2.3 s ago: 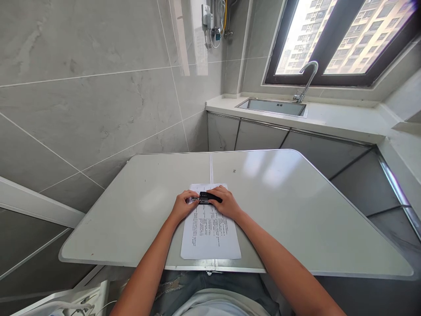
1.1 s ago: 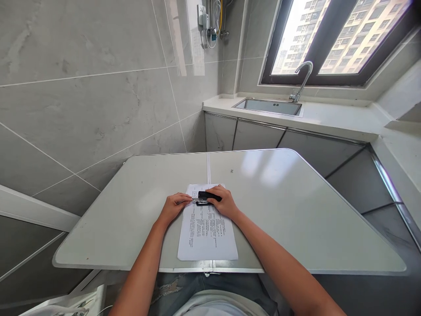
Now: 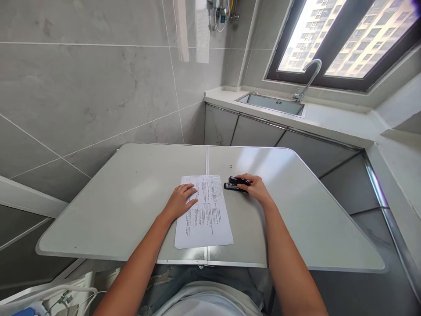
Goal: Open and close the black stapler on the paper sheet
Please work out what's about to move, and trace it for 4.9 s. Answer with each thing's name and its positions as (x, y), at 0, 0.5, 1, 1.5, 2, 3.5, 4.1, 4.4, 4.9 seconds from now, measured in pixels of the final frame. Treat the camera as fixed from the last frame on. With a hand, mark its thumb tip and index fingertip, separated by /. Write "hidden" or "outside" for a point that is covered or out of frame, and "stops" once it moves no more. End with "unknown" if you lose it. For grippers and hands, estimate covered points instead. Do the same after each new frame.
black stapler: (237, 183) (228, 190) (227, 191) (227, 190) (227, 191) (205, 195) (235, 199) stops
printed paper sheet: (203, 211) (202, 210) (202, 210) (202, 210) (202, 210) (208, 212) (236, 214) stops
left hand: (196, 199)/(198, 192) (195, 200)/(198, 192) (195, 200)/(197, 192) (195, 200)/(197, 192) (195, 200)/(197, 192) (179, 186)/(181, 188) stops
right hand: (238, 184)/(235, 178) (231, 190)/(222, 184) (231, 191)/(220, 186) (232, 191)/(220, 186) (232, 191)/(220, 187) (213, 203)/(209, 198) (239, 207)/(237, 194) (264, 181)/(264, 185) (245, 185)/(241, 183)

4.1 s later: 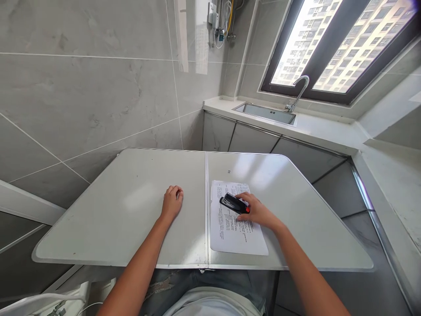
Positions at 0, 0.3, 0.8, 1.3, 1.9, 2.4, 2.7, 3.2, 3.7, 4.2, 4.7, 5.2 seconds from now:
black stapler: (234, 204) (234, 205) (234, 205) (227, 218) (187, 207) (178, 205) stops
printed paper sheet: (236, 219) (235, 218) (234, 219) (229, 235) (185, 221) (184, 217) stops
left hand: (181, 193)/(183, 194) (181, 192)/(183, 194) (181, 192)/(182, 195) (181, 192)/(182, 195) (168, 186)/(170, 186) (172, 194)/(179, 190) (172, 193)/(179, 191) (173, 193)/(179, 191) (173, 193)/(179, 191) (173, 191)/(178, 187) (174, 187)/(177, 185) (171, 187)/(172, 180)
right hand: (239, 211)/(236, 198) (261, 186)/(262, 190) (244, 190)/(239, 188) (223, 207)/(213, 201) (185, 199)/(180, 193) (226, 174)/(221, 169) (227, 174)/(220, 173) (178, 172)/(178, 166) (222, 171)/(219, 175) (252, 187)/(250, 188) (226, 192)/(223, 192) (202, 195)/(203, 193)

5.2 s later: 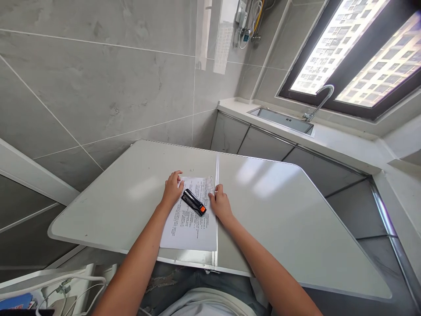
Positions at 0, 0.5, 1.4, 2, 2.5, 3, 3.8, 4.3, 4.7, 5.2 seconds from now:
black stapler: (193, 202) (193, 202) (221, 197) (220, 191) (222, 192) (218, 191) (200, 192) (219, 187) (216, 189) (221, 189)
printed paper sheet: (192, 215) (200, 213) (214, 214) stops
left hand: (182, 182)/(184, 175) (182, 179)/(184, 179) (199, 197)/(203, 191) (202, 198)/(204, 191) (203, 196)/(203, 192) (203, 196)/(204, 191) (192, 182)/(200, 181) (189, 189)/(188, 184) (196, 195)/(197, 187) (206, 202)/(204, 194)
right hand: (212, 194)/(214, 192) (222, 195)/(222, 194) (213, 206)/(213, 197) (219, 194)/(217, 187) (234, 186)/(227, 193) (227, 188)/(223, 189) (207, 203)/(198, 202) (222, 190)/(222, 184) (221, 191)/(219, 188) (208, 203)/(199, 202)

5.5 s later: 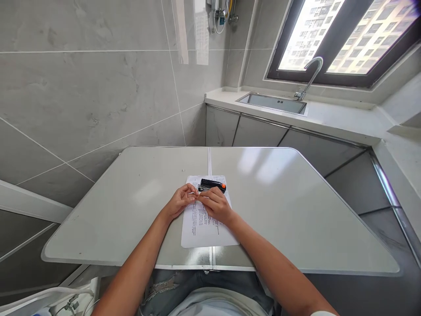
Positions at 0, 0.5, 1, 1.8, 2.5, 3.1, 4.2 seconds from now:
black stapler: (212, 185) (212, 185) (212, 185) (211, 186) (219, 170) (213, 178) (214, 178)
strip of metal staples: hidden hidden hidden hidden (188, 180) (197, 179) (200, 182)
left hand: (194, 198)/(194, 192) (185, 185)/(185, 185) (184, 176)/(185, 171) (186, 175)/(188, 173) (194, 177)/(197, 172) (198, 179)/(201, 178) (201, 182)/(203, 181)
right hand: (204, 198)/(197, 198) (238, 168)/(238, 168) (235, 170)/(231, 170) (212, 190)/(210, 181) (219, 174)/(219, 170) (212, 184)/(211, 177) (213, 183)/(211, 177)

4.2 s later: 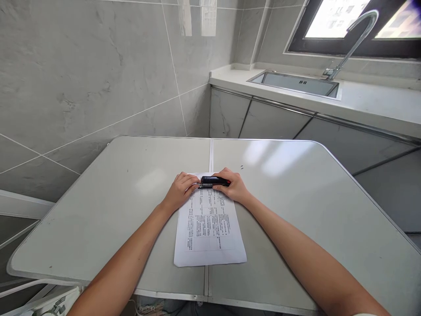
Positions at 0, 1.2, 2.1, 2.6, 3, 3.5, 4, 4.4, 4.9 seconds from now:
black stapler: (214, 182) (214, 182) (215, 180) (215, 183) (212, 188) (226, 169) (254, 191) (248, 195) (244, 193)
left hand: (197, 185)/(201, 183) (197, 184)/(199, 183) (195, 182)/(198, 181) (195, 184)/(197, 181) (199, 186)/(196, 185) (201, 189)/(203, 188) (209, 206)/(214, 195) stops
right hand: (212, 187)/(211, 178) (213, 187)/(210, 179) (214, 184)/(213, 176) (214, 187)/(212, 180) (212, 193)/(208, 184) (225, 173)/(226, 166) (252, 194)/(250, 187) (247, 198)/(239, 187) (246, 196)/(234, 189)

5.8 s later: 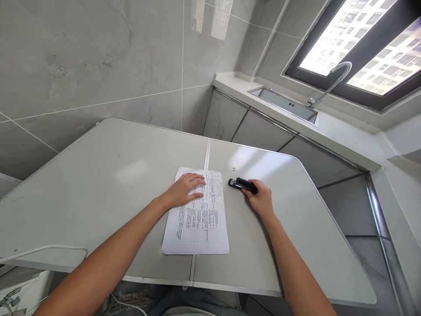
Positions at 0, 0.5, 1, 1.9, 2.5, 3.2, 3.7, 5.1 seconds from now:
black stapler: (243, 185) (196, 192) (233, 202) (235, 202) (235, 202) (221, 205) (182, 201) (160, 196)
printed paper sheet: (197, 212) (194, 212) (232, 221) (233, 219) (233, 219) (224, 227) (185, 225) (157, 220)
left hand: (201, 193)/(205, 186) (159, 155)/(158, 166) (156, 155)/(155, 164) (157, 156)/(156, 163) (157, 155)/(155, 163) (157, 156)/(156, 163) (154, 152)/(142, 163) (144, 151)/(133, 164)
right hand: (243, 188)/(245, 183) (199, 198)/(198, 193) (236, 207)/(236, 202) (259, 176)/(261, 182) (259, 176)/(261, 182) (227, 216)/(215, 200) (183, 211)/(176, 199) (188, 161)/(184, 157)

